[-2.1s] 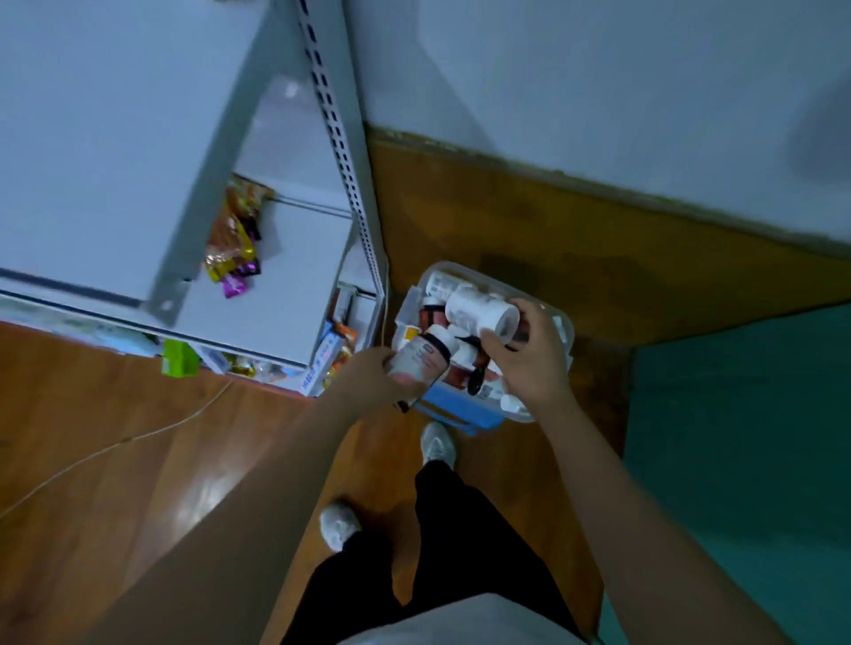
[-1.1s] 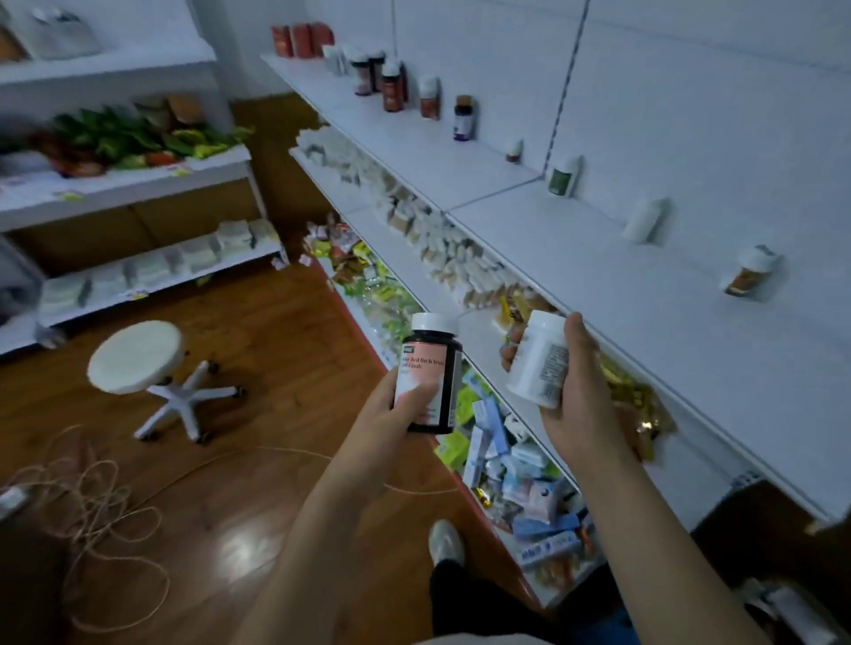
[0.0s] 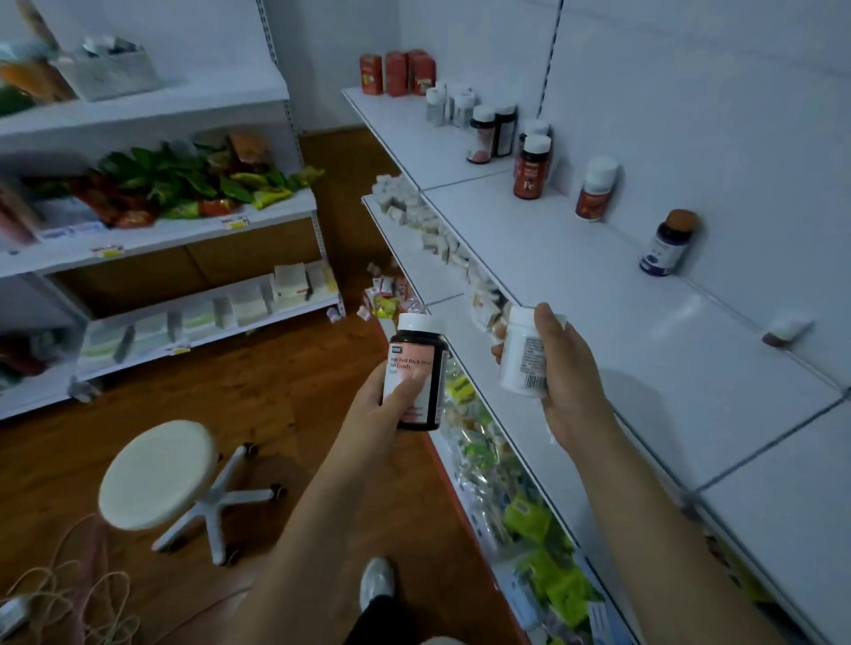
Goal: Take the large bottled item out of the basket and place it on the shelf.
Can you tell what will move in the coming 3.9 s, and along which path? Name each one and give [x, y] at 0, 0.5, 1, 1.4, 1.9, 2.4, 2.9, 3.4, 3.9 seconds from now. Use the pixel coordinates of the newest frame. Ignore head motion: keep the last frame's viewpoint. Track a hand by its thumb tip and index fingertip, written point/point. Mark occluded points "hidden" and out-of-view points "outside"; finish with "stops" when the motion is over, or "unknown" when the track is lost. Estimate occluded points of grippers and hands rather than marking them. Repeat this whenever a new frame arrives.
dark bottle with pink label: [415, 372] [369, 220] [394, 149] [419, 136] [455, 124] [465, 127] stops
white bottle with lid sticker: [528, 351] [457, 218] [461, 164] [464, 149] [466, 156] [456, 154] [434, 119] stops
left hand: [424, 369]/[423, 357] [371, 213]/[375, 208] [400, 145]/[397, 141] [423, 135]/[421, 129] [450, 133]/[460, 112] [440, 143]/[456, 128] [399, 122]/[409, 121] [396, 120]/[407, 123] [418, 169]/[432, 165]
right hand: [530, 300]/[513, 315] [452, 181]/[452, 193] [460, 136]/[461, 150] [462, 126]/[467, 137] [448, 147]/[472, 155] [439, 151]/[464, 149] [417, 122]/[439, 113] [424, 135]/[439, 138] [451, 117]/[472, 118]

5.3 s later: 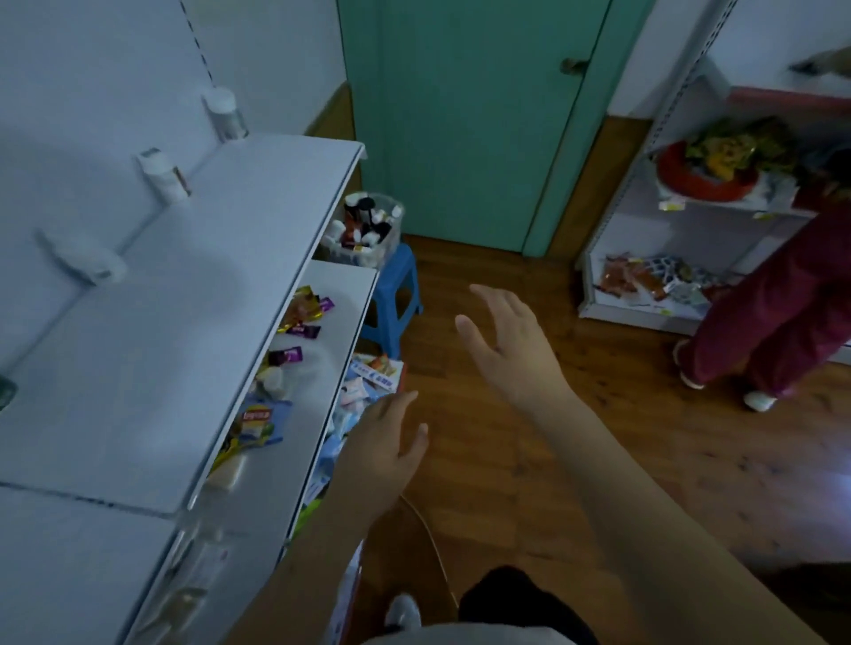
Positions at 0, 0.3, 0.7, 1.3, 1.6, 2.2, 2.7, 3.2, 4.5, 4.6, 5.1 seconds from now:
white bottle with lid sticker: hidden hidden [334, 232] [334, 232] [334, 232] [334, 232] [335, 231] [338, 203] [490, 208] [480, 242] [371, 506]
dark bottle with pink label: hidden hidden hidden [366, 205] [366, 205] [366, 205] [364, 211] [362, 180] [411, 192] [399, 216] [226, 425]
left hand: [426, 421]/[416, 390] [452, 307]/[439, 296] [470, 204]/[458, 195] [427, 142]/[415, 137] [394, 135]/[383, 133] [351, 190]/[342, 208] [345, 236]/[329, 233] [347, 202]/[332, 209] [470, 201]/[459, 220] [458, 238]/[448, 259] [316, 537]/[311, 562]
right hand: [460, 312]/[476, 280] [485, 224]/[494, 207] [497, 123]/[501, 116] [431, 73]/[431, 69] [383, 66]/[381, 62] [363, 178]/[358, 177] [362, 216]/[361, 211] [358, 177]/[367, 177] [430, 157]/[400, 236] [418, 179]/[387, 261] [239, 371]/[219, 493]

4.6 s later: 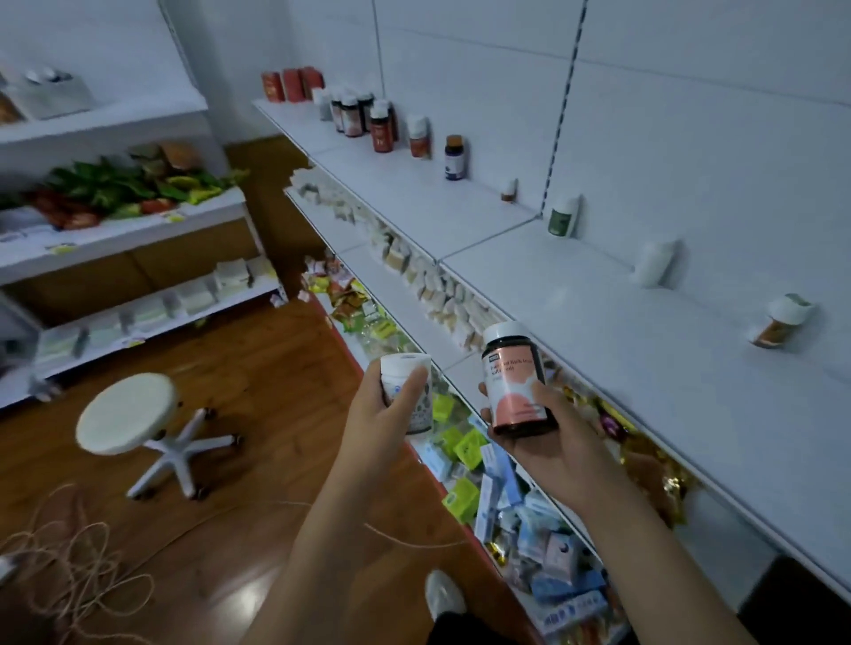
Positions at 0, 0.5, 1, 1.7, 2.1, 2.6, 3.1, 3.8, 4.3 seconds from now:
white bottle with lid sticker: [407, 391] [334, 228] [265, 175] [243, 135] [271, 97] [300, 101] [301, 101] [302, 103] [294, 95]
dark bottle with pink label: [515, 380] [408, 212] [326, 168] [306, 136] [323, 115] [327, 119] stops
left hand: [422, 366]/[418, 359] [346, 218]/[342, 214] [277, 169]/[274, 167] [252, 133]/[252, 133] [280, 97]/[282, 99] [308, 106]/[312, 105] [308, 116]/[313, 105] [303, 120]/[306, 117] [280, 123]/[288, 122]
right hand: [530, 392]/[495, 379] [411, 201]/[400, 224] [321, 157]/[326, 177] [296, 129]/[311, 140] [316, 119]/[326, 108] [317, 126]/[333, 114] [320, 126]/[334, 117] [312, 140]/[317, 135] [308, 129]/[317, 127]

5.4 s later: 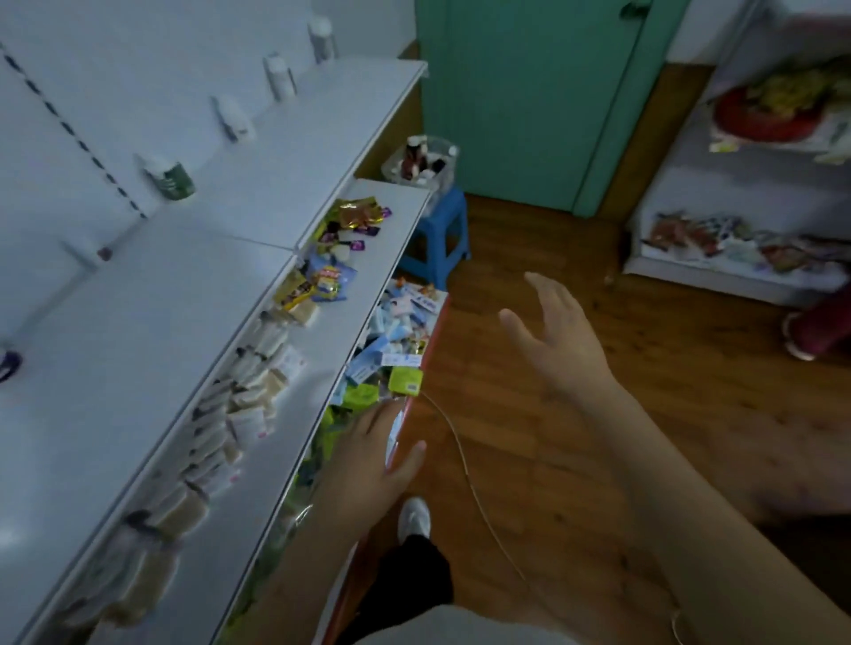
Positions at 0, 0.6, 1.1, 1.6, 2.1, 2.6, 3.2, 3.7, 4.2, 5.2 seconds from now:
dark bottle with pink label: hidden hidden hidden hidden hidden [440, 105] [442, 159] [433, 156] [429, 124] [512, 39]
dark bottle with red label: hidden hidden [414, 146] [414, 146] [414, 146] [414, 146] [412, 146] [415, 142] [417, 105] [473, 40]
left hand: [422, 441]/[407, 398] [478, 250]/[472, 228] [530, 138]/[514, 141] [507, 97]/[491, 102] [478, 73]/[466, 73] [443, 106]/[430, 115] [446, 162]/[435, 165] [442, 154]/[429, 168] [435, 124]/[433, 132] [520, 42]/[498, 63]
right hand: [502, 308]/[531, 270] [522, 172]/[546, 153] [561, 84]/[573, 71] [525, 49]/[530, 42] [472, 23]/[471, 17] [427, 79]/[419, 81] [418, 144]/[407, 143] [420, 142]/[408, 139] [416, 91]/[415, 94] [457, 11]/[458, 31]

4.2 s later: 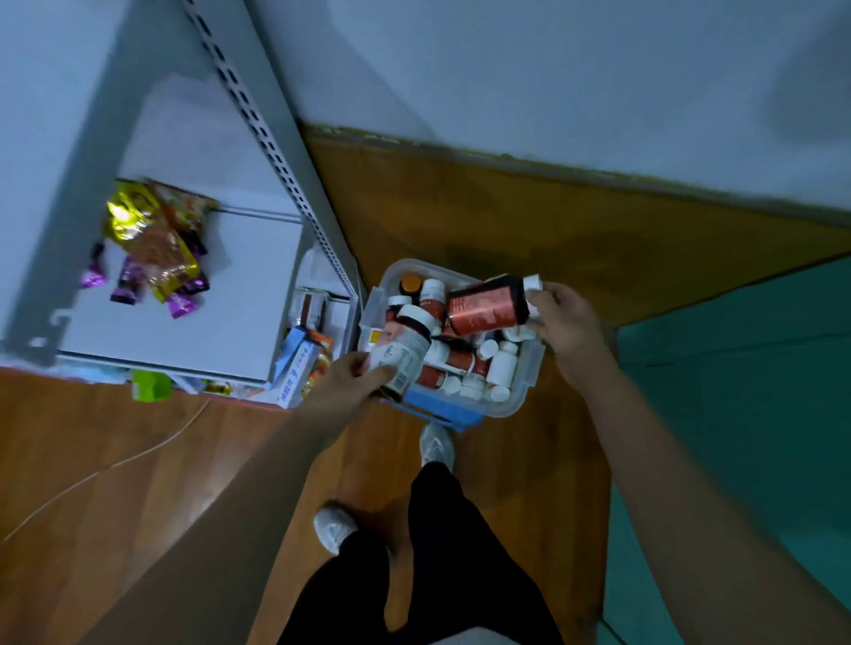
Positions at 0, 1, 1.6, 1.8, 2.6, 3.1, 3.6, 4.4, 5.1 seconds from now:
dark bottle with pink label: [400, 352] hidden hidden hidden hidden hidden outside outside outside
dark bottle with red label: [492, 305] hidden hidden hidden hidden outside outside outside outside

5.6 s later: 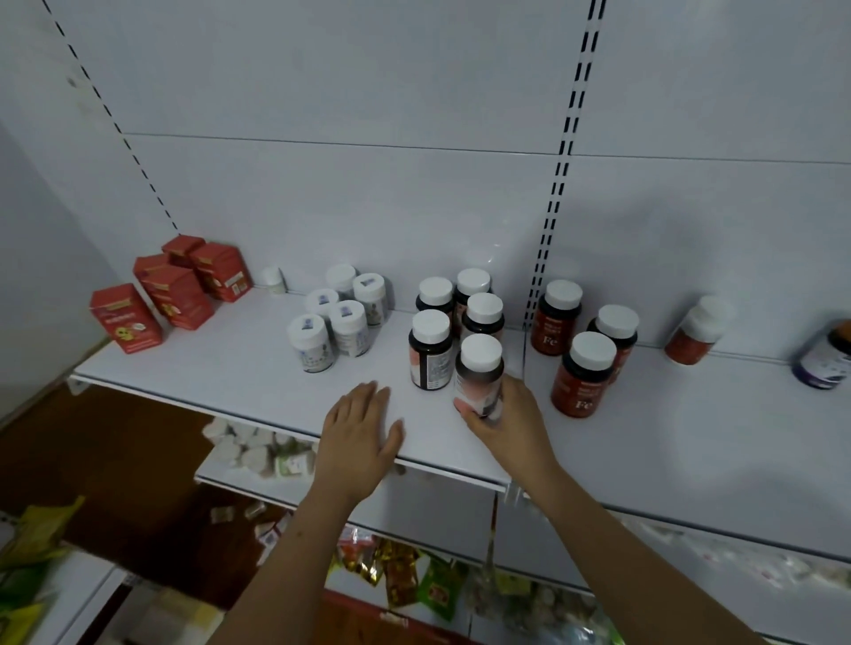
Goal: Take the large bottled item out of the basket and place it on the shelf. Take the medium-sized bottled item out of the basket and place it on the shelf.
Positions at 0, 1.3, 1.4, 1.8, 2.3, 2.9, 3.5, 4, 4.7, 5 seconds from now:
left hand: [397, 419]/[382, 396] outside outside unknown

